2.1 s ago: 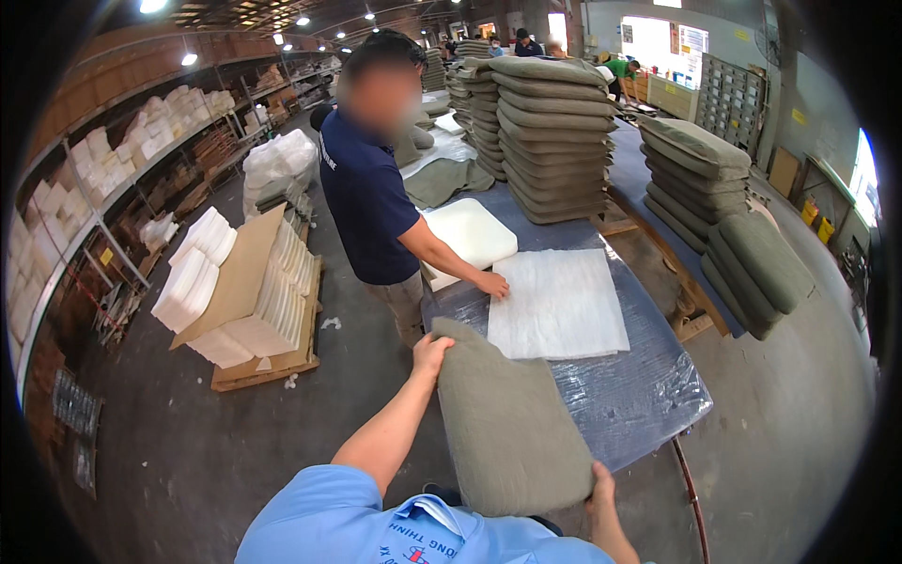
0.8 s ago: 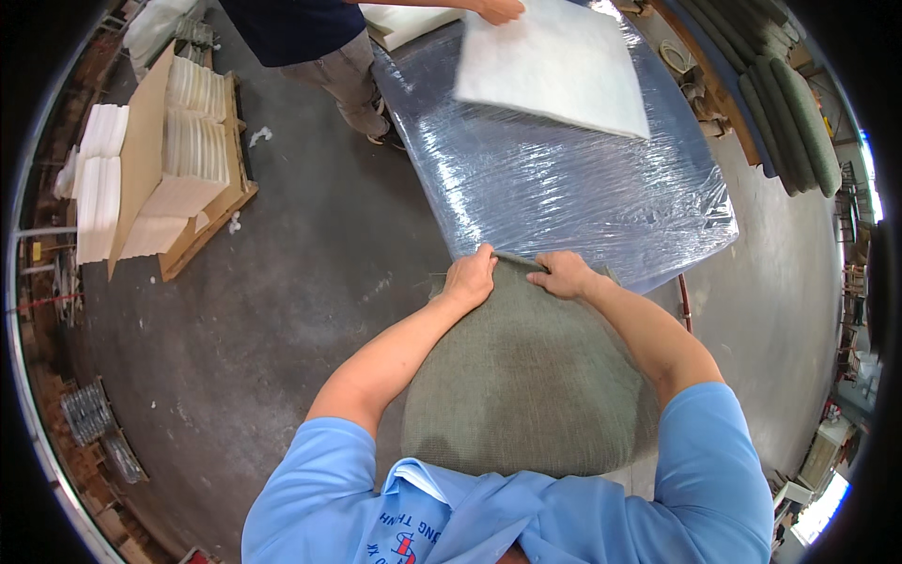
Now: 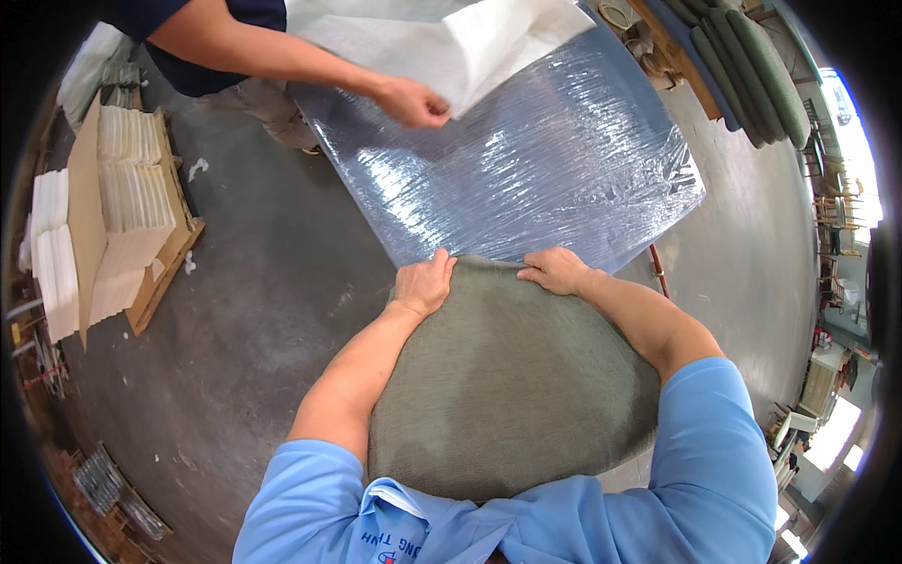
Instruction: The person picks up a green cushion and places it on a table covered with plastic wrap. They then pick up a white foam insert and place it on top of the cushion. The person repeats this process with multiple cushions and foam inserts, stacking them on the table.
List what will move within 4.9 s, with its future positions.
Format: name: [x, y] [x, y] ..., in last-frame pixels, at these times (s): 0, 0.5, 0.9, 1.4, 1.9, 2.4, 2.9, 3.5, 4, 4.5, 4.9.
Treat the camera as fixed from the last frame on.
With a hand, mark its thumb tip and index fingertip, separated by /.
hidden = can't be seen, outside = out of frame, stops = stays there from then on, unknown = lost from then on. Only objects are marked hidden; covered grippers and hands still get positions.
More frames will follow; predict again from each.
green fabric cushion: [507, 381] [518, 379] [531, 375] [498, 343] [572, 320] [616, 355] [670, 420] [621, 365] [582, 302] [580, 344] [570, 349]
left hand: [455, 261]/[443, 263] [416, 283]/[419, 267] [345, 344]/[388, 350] [366, 319]/[393, 321] [435, 329]/[452, 326] [662, 499]/[683, 349] [623, 514]/[681, 458] [568, 534]/[608, 515] [580, 550]/[622, 524] [678, 186]/[660, 144] [581, 225]/[561, 225]
right hand: [516, 274]/[532, 272] [573, 260]/[565, 265] [678, 297]/[632, 315] [624, 264]/[585, 274] [752, 197]/[697, 194] [737, 131]/[677, 113] [713, 405]/[719, 298] [702, 218]/[683, 172] [695, 174]/[678, 135] [696, 195]/[688, 150] [712, 245]/[703, 204]

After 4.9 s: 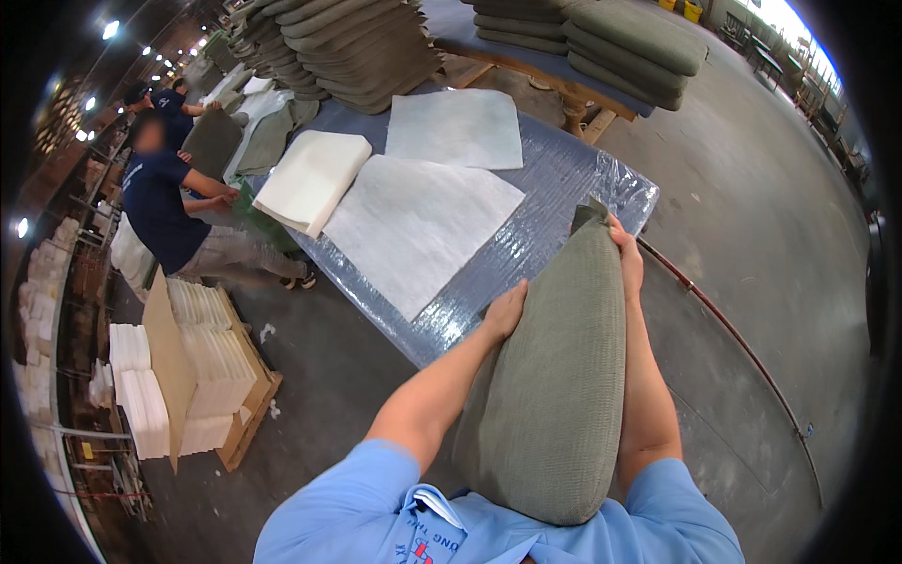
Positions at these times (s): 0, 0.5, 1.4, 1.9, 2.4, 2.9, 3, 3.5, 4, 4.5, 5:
green fabric cushion: [552, 378] [512, 428] [500, 436] [491, 430] [509, 421] [503, 407] [513, 411] [481, 395] [474, 359] [453, 337] [439, 338]
left hand: [523, 282]/[524, 290] [494, 333]/[470, 345] [461, 339]/[460, 341] [461, 342]/[457, 339] [513, 338]/[516, 328] [518, 329]/[517, 319] [519, 331]/[521, 322] [388, 365]/[398, 367] [357, 347]/[376, 341] [329, 238]/[361, 236] [376, 261]/[386, 229]
right hand: [613, 231]/[595, 206] [586, 341]/[572, 332] [578, 359]/[580, 350] [576, 355]/[580, 342] [573, 354]/[584, 331] [516, 330]/[523, 328] [521, 332]/[525, 330] [576, 331]/[563, 340] [584, 306]/[557, 326] [552, 341]/[522, 346] [490, 333]/[495, 312]

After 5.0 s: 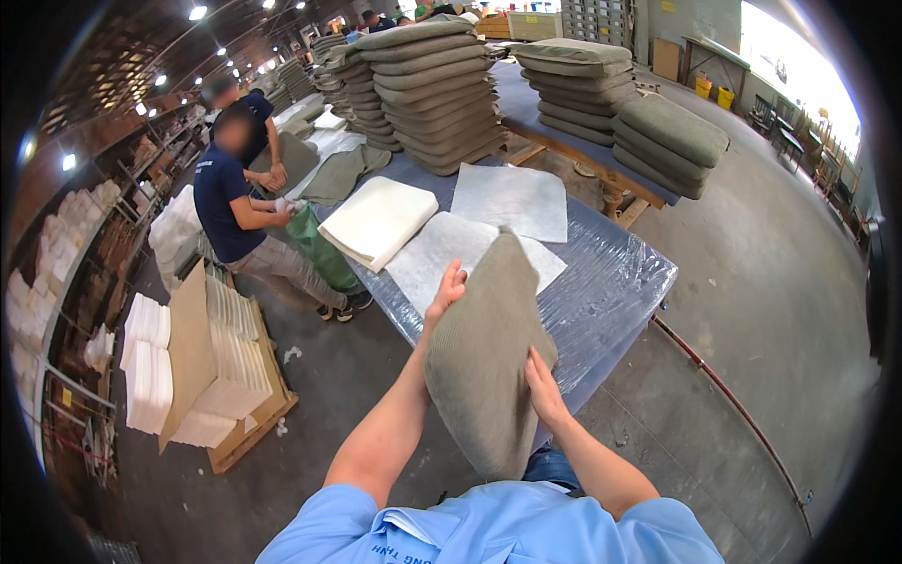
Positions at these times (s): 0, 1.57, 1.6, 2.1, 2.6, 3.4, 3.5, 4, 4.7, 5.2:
green fabric cushion: [489, 360] [547, 350] [539, 351] [537, 355] [541, 355] [539, 335] [539, 334] [547, 339] [535, 349] [532, 334]
left hand: [457, 281]/[461, 263] [539, 299]/[521, 274] [530, 283]/[515, 265] [530, 230]/[544, 238] [529, 211]/[541, 237] [508, 196]/[523, 221] [506, 195]/[521, 221] [549, 205]/[553, 234] [542, 235]/[525, 239] [512, 230]/[513, 234]
right hand: [529, 362]/[532, 349] [553, 223]/[542, 232] [547, 223]/[538, 234] [547, 214]/[553, 242] [550, 228]/[542, 241] [552, 228]/[543, 236] [548, 233]/[538, 240] [569, 224]/[564, 233] [530, 206]/[542, 230] [535, 226]/[527, 237]

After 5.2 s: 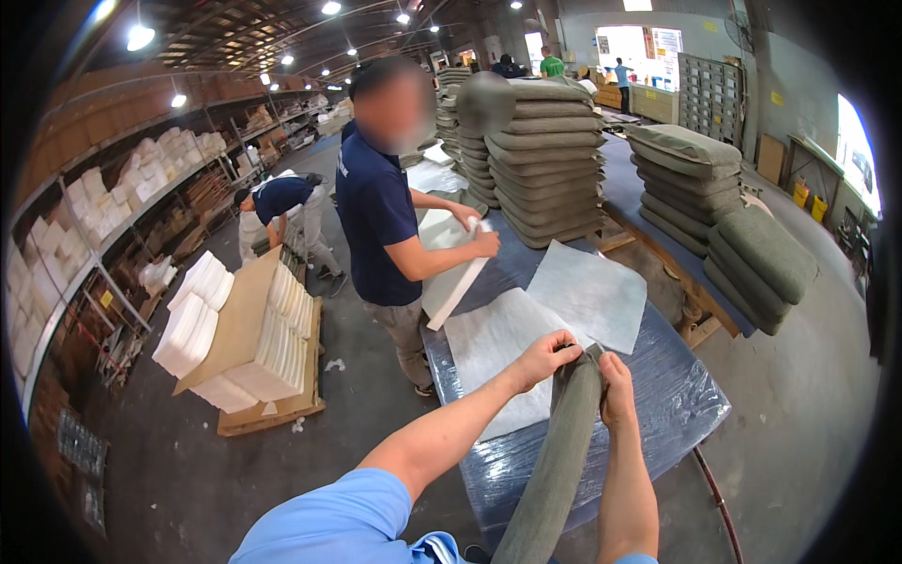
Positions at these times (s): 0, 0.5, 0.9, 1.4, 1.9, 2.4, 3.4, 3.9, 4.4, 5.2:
green fabric cushion: [560, 458] [565, 461] [561, 466] [561, 463] [557, 448] [547, 417] [517, 489] [563, 487] [557, 456] [559, 481]
left hand: [581, 349]/[581, 353] [592, 317]/[586, 324] [604, 335]/[593, 338] [599, 373]/[579, 358] [528, 343]/[521, 349] [423, 399]/[428, 401] [402, 502]/[421, 499] [445, 489]/[462, 487] [413, 466]/[446, 461] [530, 428]/[525, 424]
right hand: [605, 352]/[593, 360] [600, 358]/[593, 369] [611, 324]/[613, 347] [602, 324]/[607, 345] [612, 509]/[597, 513] [673, 378]/[656, 396] [622, 398]/[604, 421] [683, 422]/[661, 436] [674, 393]/[636, 407] [638, 521]/[628, 528]

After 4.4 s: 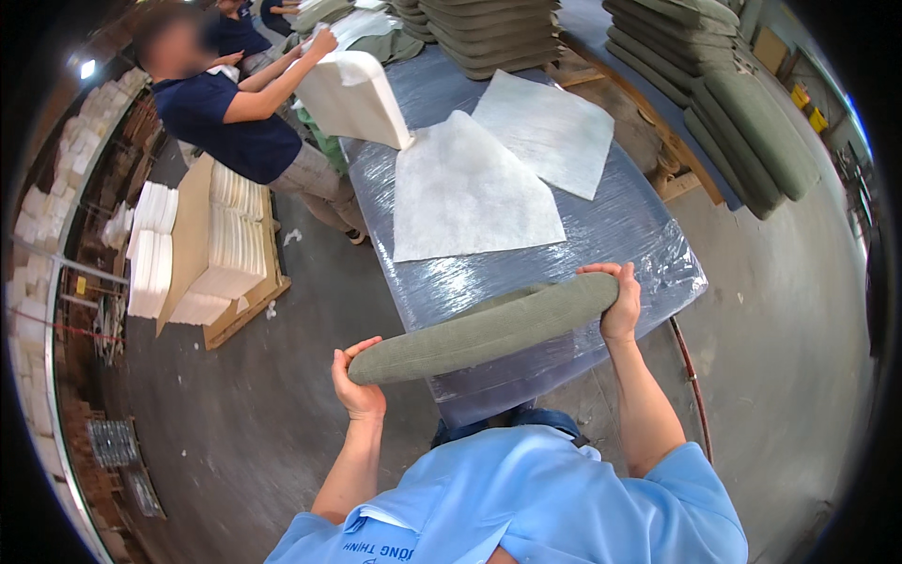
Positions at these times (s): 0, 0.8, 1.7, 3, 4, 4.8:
green fabric cushion: [486, 329] [468, 378] [422, 368] [444, 344] [418, 372] [418, 369]
left hand: [335, 350]/[368, 338] [406, 321]/[419, 304] [423, 353]/[381, 314] [401, 221]/[404, 206] [385, 402]/[388, 359] [383, 424]/[394, 384]
right hand: [635, 262]/[587, 270] [575, 430]/[567, 431] [429, 345]/[430, 303] [432, 216]/[421, 210] [443, 383]/[447, 337] [432, 430]/[439, 377]

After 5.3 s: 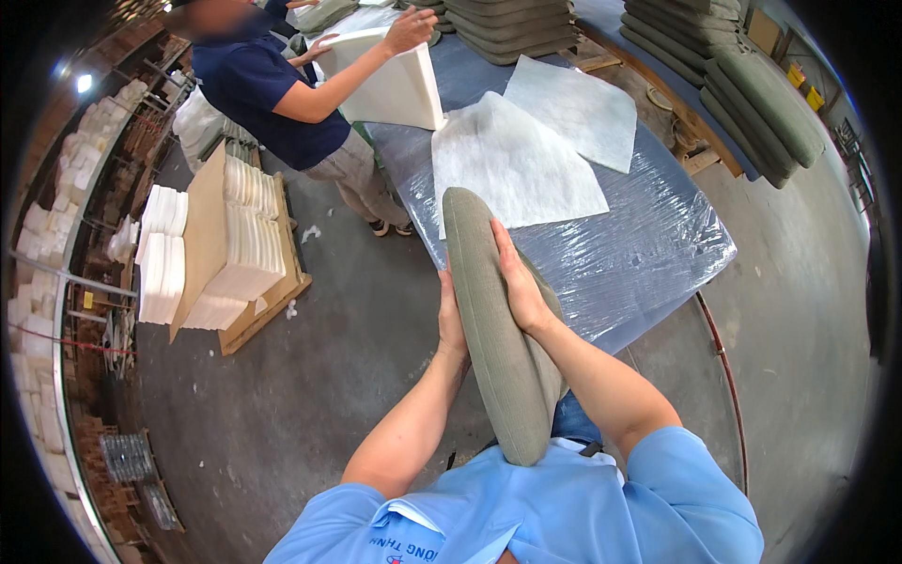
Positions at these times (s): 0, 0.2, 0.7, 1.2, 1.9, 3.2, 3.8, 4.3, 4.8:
green fabric cushion: [500, 327] [505, 327] [499, 339] [503, 327] [514, 318] [530, 274] [533, 266] [554, 256] [558, 258]
right hand: [509, 246]/[496, 222] [520, 257]/[511, 242] [527, 282]/[521, 274] [515, 227]/[503, 223] [548, 299]/[532, 282] [566, 217]/[553, 186] [537, 107]/[529, 110] [557, 108]/[547, 125] [545, 124]/[534, 145]

